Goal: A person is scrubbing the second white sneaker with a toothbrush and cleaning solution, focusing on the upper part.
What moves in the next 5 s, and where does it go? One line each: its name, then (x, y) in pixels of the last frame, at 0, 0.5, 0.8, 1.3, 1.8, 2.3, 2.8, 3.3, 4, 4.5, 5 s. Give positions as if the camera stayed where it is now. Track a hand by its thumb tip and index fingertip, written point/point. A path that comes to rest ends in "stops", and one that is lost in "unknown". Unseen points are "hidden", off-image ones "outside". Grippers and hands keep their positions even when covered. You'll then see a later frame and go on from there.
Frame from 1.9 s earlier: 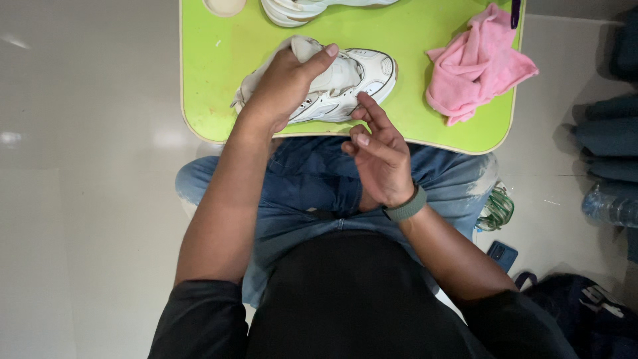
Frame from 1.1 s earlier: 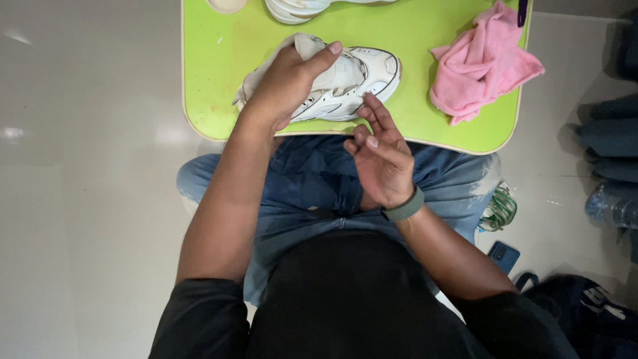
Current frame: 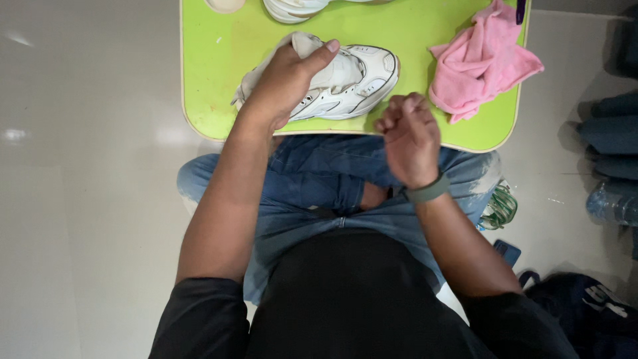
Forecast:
left hand: (336, 43)/(334, 57) (336, 44)/(336, 64) (336, 44)/(333, 65) (337, 43)/(330, 63) (338, 43)/(333, 61) (347, 45)/(322, 67) (344, 76)/(293, 42) (344, 72)/(293, 40) (344, 72)/(293, 37) (344, 71)/(293, 37) (343, 69)/(298, 57)
right hand: (408, 105)/(409, 106) (426, 78)/(423, 84) (391, 95)/(409, 76) (363, 106)/(367, 93) (363, 106)/(364, 96) (366, 118)/(384, 69) (364, 106)/(370, 98) (361, 103)/(372, 98) (363, 103)/(373, 98) (364, 104)/(373, 98) (413, 70)/(456, 42)

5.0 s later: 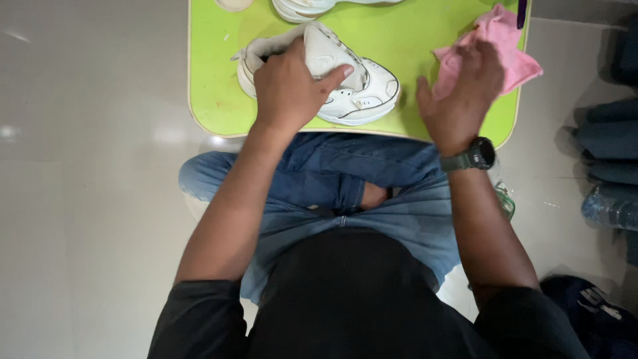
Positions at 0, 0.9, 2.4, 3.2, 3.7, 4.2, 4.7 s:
white sneaker: (321, 80) (315, 78) (319, 79) (320, 82) (323, 77) (332, 74) (335, 68)
pink cloth: (488, 56) (352, 60) (408, 68) (448, 74) (437, 86) (410, 78) (371, 89)
left hand: (349, 69)/(304, 56) (309, 34)/(297, 69) (311, 33)/(295, 66) (322, 33)/(306, 68) (318, 83)/(289, 78) (331, 71)/(301, 87) (324, 50)/(300, 93)
right hand: (417, 71)/(459, 45) (369, 112)/(345, 83) (397, 97)/(401, 86) (475, 86)/(461, 68) (434, 93)/(450, 73) (378, 88)/(397, 58) (323, 126)/(325, 95)

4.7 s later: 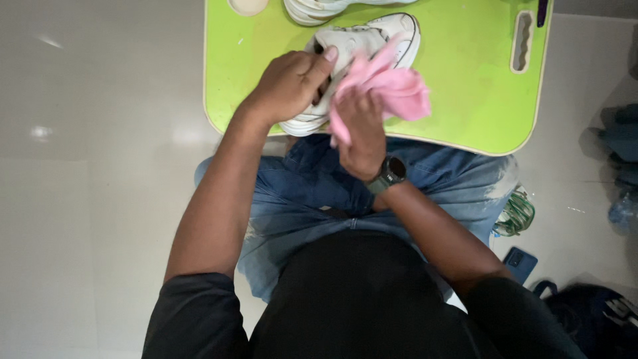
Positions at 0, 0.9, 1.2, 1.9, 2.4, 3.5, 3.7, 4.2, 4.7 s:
pink cloth: (382, 90) (356, 116) (418, 116) (421, 75) (435, 86) (452, 65) (447, 67) (445, 68) (456, 67)
left hand: (335, 53)/(311, 95) (324, 38)/(334, 96) (352, 74)/(332, 92) (353, 109)/(323, 105) (348, 109)/(327, 108) (350, 90)/(340, 77) (389, 189)/(396, 177) (388, 146)/(383, 129) (367, 185)/(353, 175)
right hand: (334, 127)/(336, 97) (330, 156)/(322, 135) (461, 120)/(438, 117) (384, 84)/(403, 59) (455, 76)/(450, 75) (434, 75)/(435, 59) (420, 88)/(421, 68) (418, 92)/(421, 72) (451, 79)/(444, 78)

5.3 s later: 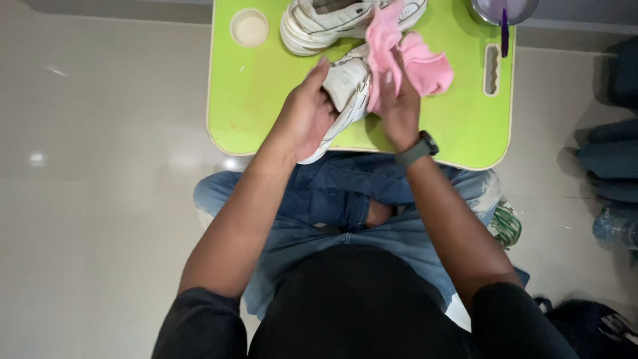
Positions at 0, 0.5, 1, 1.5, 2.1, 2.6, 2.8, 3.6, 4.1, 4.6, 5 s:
white sneaker: (342, 98) (344, 85) (345, 101) (352, 106) (351, 106) (354, 108) (355, 105) stops
pink cloth: (404, 60) (439, 74) (411, 61) (407, 79) (381, 94) (402, 97) (431, 95) (402, 86) (397, 90) (410, 88) (427, 86)
left hand: (326, 60)/(348, 62) (367, 87)/(365, 90) (387, 148)/(376, 121) (387, 148)/(377, 141) (378, 151)/(377, 130) (381, 149)/(369, 157) (383, 148)/(368, 155) (384, 145)/(372, 149) (382, 145)/(367, 150) (381, 145)/(367, 149) (380, 147)/(372, 134)
right hand: (388, 73)/(396, 47) (470, 85)/(456, 78) (381, 104)/(383, 72) (388, 123)/(381, 100) (378, 132)/(371, 107) (390, 127)/(388, 116) (430, 105)/(432, 96) (391, 122)/(386, 107) (393, 124)/(386, 105) (404, 113)/(403, 99) (433, 93)/(438, 82)

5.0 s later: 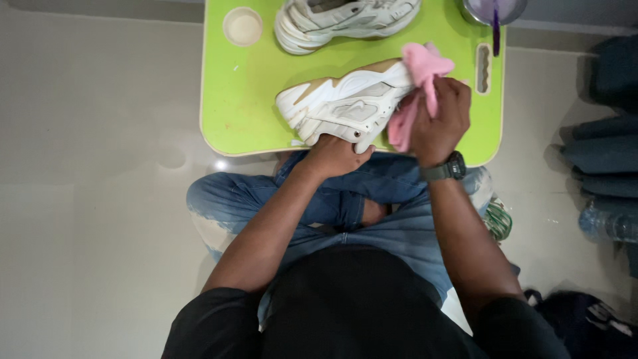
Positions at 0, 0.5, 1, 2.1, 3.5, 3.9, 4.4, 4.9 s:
pink cloth: (421, 85) (416, 81) (412, 78) (431, 95) stops
left hand: (375, 145)/(367, 132) (373, 146)/(370, 120) (382, 144)/(370, 138) (373, 145)/(372, 116) (373, 147)/(372, 116) (384, 144)/(370, 138) stops
right hand: (427, 91)/(432, 81) (420, 82)/(425, 69) (396, 104)/(395, 87) (450, 82)/(446, 65) (448, 85)/(445, 73) stops

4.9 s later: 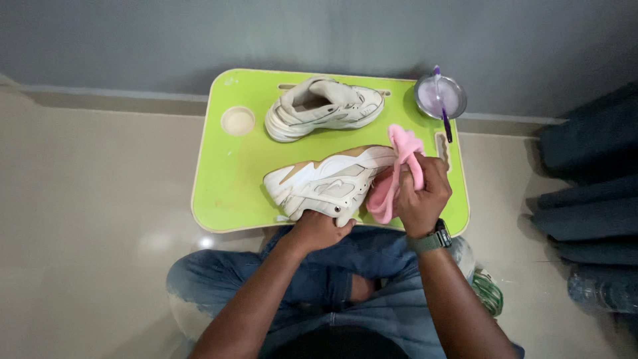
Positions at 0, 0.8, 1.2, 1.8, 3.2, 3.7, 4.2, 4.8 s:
pink cloth: (397, 172) (398, 172) (399, 172) (400, 171) (396, 179) (366, 159) (335, 169) (371, 151)
right hand: (409, 166)/(409, 157) (411, 165)/(412, 158) (413, 166)/(413, 157) (413, 165)/(413, 156) (409, 177)/(410, 164) (365, 192)/(358, 166) (314, 207)/(302, 185) (357, 203)/(374, 156)

